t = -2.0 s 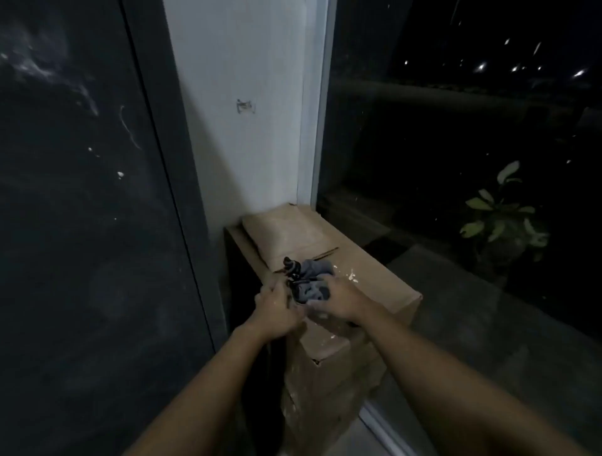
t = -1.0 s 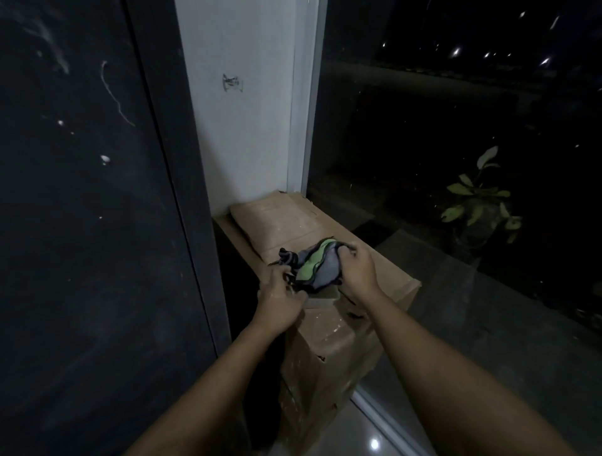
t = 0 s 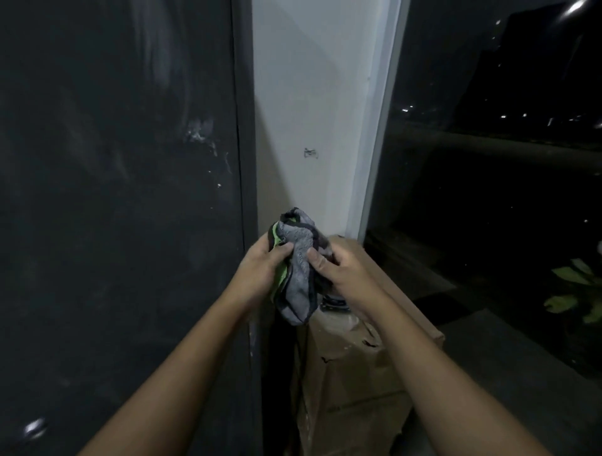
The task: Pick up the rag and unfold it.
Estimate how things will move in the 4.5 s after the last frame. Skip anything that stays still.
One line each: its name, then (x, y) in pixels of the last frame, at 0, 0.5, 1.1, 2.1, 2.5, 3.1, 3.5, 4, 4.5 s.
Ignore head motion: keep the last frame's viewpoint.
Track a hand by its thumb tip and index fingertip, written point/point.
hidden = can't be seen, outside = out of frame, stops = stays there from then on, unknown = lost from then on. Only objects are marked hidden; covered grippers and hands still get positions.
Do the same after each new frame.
green and grey rag: (297, 267) (222, 279) (132, 261) (92, 290) (56, 340) (136, 320) (151, 374) (142, 351) (98, 297)
left hand: (291, 247)/(300, 236) (158, 235)/(198, 228) (72, 216)/(99, 200) (54, 186)/(62, 189) (24, 180)/(13, 206) (41, 311)/(30, 234) (105, 352)/(90, 275) (83, 322)/(70, 316) (82, 208)/(82, 211)
right hand: (307, 253)/(299, 247) (248, 227)/(238, 225) (165, 216)/(168, 212) (164, 238)/(142, 244) (165, 248)/(190, 255) (214, 248)/(214, 254) (187, 318)/(209, 270) (207, 304)/(207, 307) (113, 283)/(115, 235)

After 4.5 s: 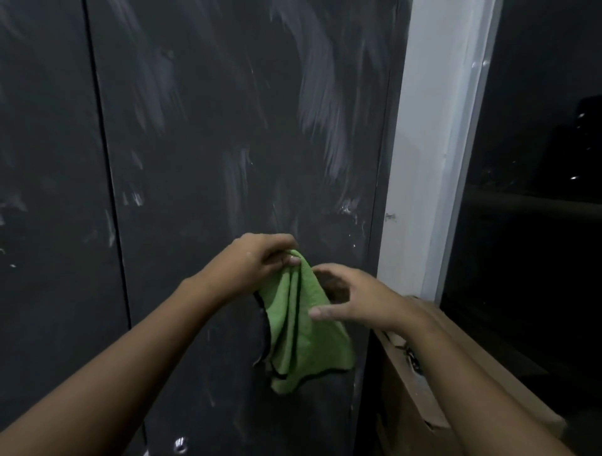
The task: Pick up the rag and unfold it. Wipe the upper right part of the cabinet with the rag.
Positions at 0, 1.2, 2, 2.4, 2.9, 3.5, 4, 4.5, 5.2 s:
green and grey rag: (301, 324) (339, 113) (333, 126) (314, 156) (303, 67) (295, 38) (360, 35) (394, 53) (383, 149)
left hand: (297, 259)/(296, 261) (286, 136)/(292, 84) (255, 99)/(260, 67) (247, 99)/(256, 70) (235, 125)/(249, 84) (239, 89)/(251, 45) (287, 37)/outside (320, 52)/outside (320, 47)/outside
right hand: (313, 314)/(306, 280) (338, 71)/(340, 31) (326, 88)/(325, 61) (289, 125)/(274, 108) (303, 17)/outside outside outside (402, 3)/outside (367, 115)/(352, 103)

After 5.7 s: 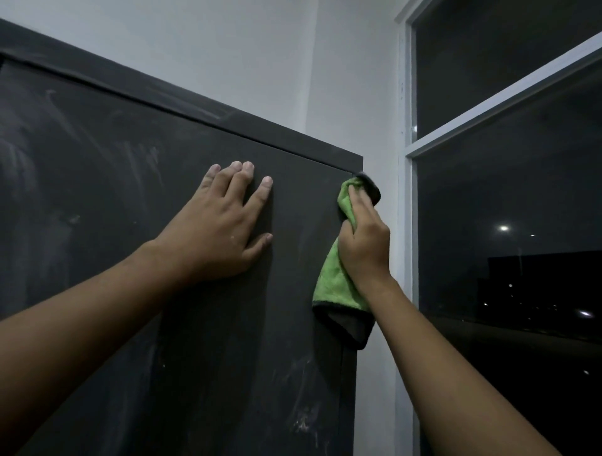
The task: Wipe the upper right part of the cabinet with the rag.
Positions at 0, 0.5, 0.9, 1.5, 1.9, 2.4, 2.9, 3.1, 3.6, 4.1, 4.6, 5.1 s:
green and grey rag: (339, 268) (334, 349) (320, 269) (331, 320) (317, 281) (330, 261) (320, 332) (333, 270) (321, 307) (341, 251) (339, 359) (298, 248)
left hand: (274, 232)/(266, 172) (274, 237)/(266, 173) (273, 237)/(263, 175) (276, 237)/(265, 175) (274, 237)/(260, 179) (255, 233)/(267, 173) (276, 215)/(273, 171) (264, 217)/(273, 166) (265, 224)/(274, 162) (274, 230)/(274, 178) (277, 229)/(278, 176) (269, 231)/(269, 186)
right hand: (352, 220)/(352, 185) (301, 303)/(291, 272) (319, 212)/(313, 195) (319, 260)/(307, 235) (304, 216)/(300, 193) (348, 204)/(343, 179) (293, 269)/(276, 255) (347, 210)/(334, 185) (294, 238)/(278, 226) (359, 194)/(346, 170) (313, 293)/(292, 279) (298, 183)/(285, 158)

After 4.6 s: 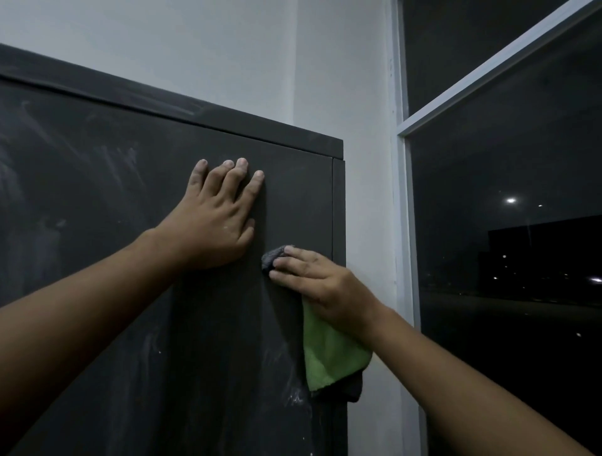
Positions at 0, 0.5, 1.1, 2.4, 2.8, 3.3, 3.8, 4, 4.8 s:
green and grey rag: (326, 337) (283, 235) (266, 218) (130, 179) (114, 198) (42, 177) outside (17, 196) (38, 167)
left hand: (256, 218)/(256, 166) (249, 221)/(248, 177) (213, 179)/(229, 150) (117, 104)/(137, 77) (140, 118)/(120, 98) (41, 83)/(59, 71) (31, 138)/(34, 121) outside/(15, 76) (9, 68)/(32, 55)
right hand: (298, 277)/(278, 265) (277, 171)/(263, 148) (254, 140)/(256, 113) (240, 147)/(245, 111) (205, 146)/(211, 109) (166, 161)/(164, 119) stops

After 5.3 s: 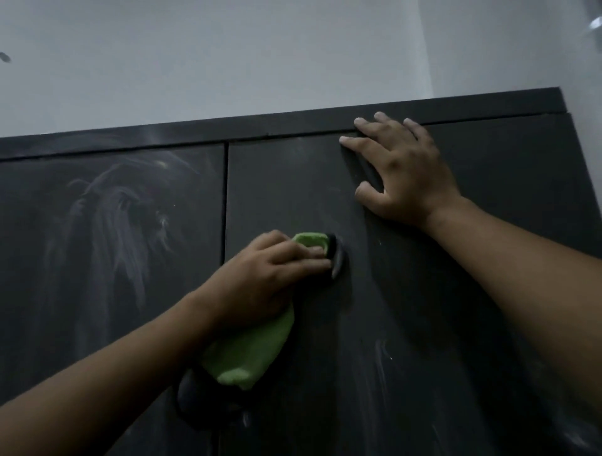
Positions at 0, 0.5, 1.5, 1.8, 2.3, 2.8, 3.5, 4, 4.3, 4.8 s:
green and grey rag: (256, 337) (312, 267) (271, 319) (267, 379) (341, 327) (360, 434) (438, 334) (412, 198) (358, 190) (371, 197)
left hand: (299, 276)/(324, 257) (323, 189)/(336, 178) (257, 238)/(265, 218) (267, 289)/(278, 268) (335, 244)/(343, 223) (388, 349)/(409, 333) (459, 234)/(483, 194) (335, 245)/(361, 188) (322, 234)/(340, 168) (311, 223)/(314, 164)
right hand: (360, 182)/(348, 138) (379, 171)/(347, 142) (366, 225)/(367, 171) (364, 224)/(365, 170) (394, 212)/(365, 179) (443, 237)/(412, 206) (424, 321)/(471, 236) (444, 166)/(443, 122) (363, 168)/(357, 146) (371, 168)/(379, 130)

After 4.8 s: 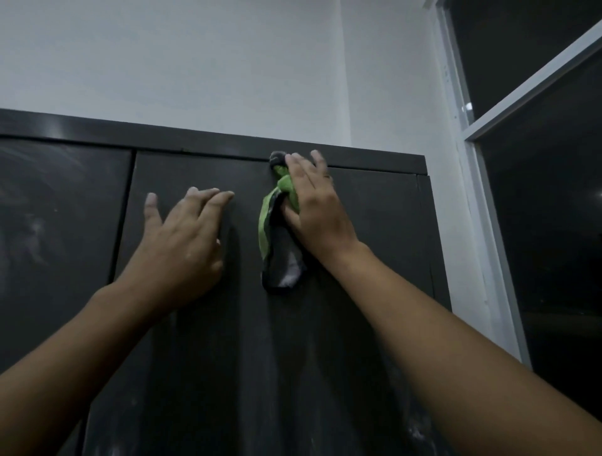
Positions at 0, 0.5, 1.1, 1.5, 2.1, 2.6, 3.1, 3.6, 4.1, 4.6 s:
green and grey rag: (280, 224) (279, 278) (400, 195) (419, 306) (397, 312) (382, 327) (264, 271) (235, 224) (204, 420) (174, 270)
left hand: (219, 243)/(227, 187) (229, 239)/(230, 189) (305, 253)/(316, 204) (351, 251)/(349, 200) (337, 260)/(348, 215) (278, 282)/(299, 231) (210, 295)/(219, 233) (172, 315)/(195, 255) (155, 274)/(164, 252) (90, 366)/(113, 309)
right hand: (281, 197)/(292, 164) (275, 242)/(258, 214) (417, 169)/(405, 149) (425, 273)/(411, 244) (411, 275)/(396, 247) (386, 281)/(364, 266) (269, 242)/(260, 203) (260, 199)/(247, 169) (196, 364)/(160, 350) (186, 229)/(169, 207)

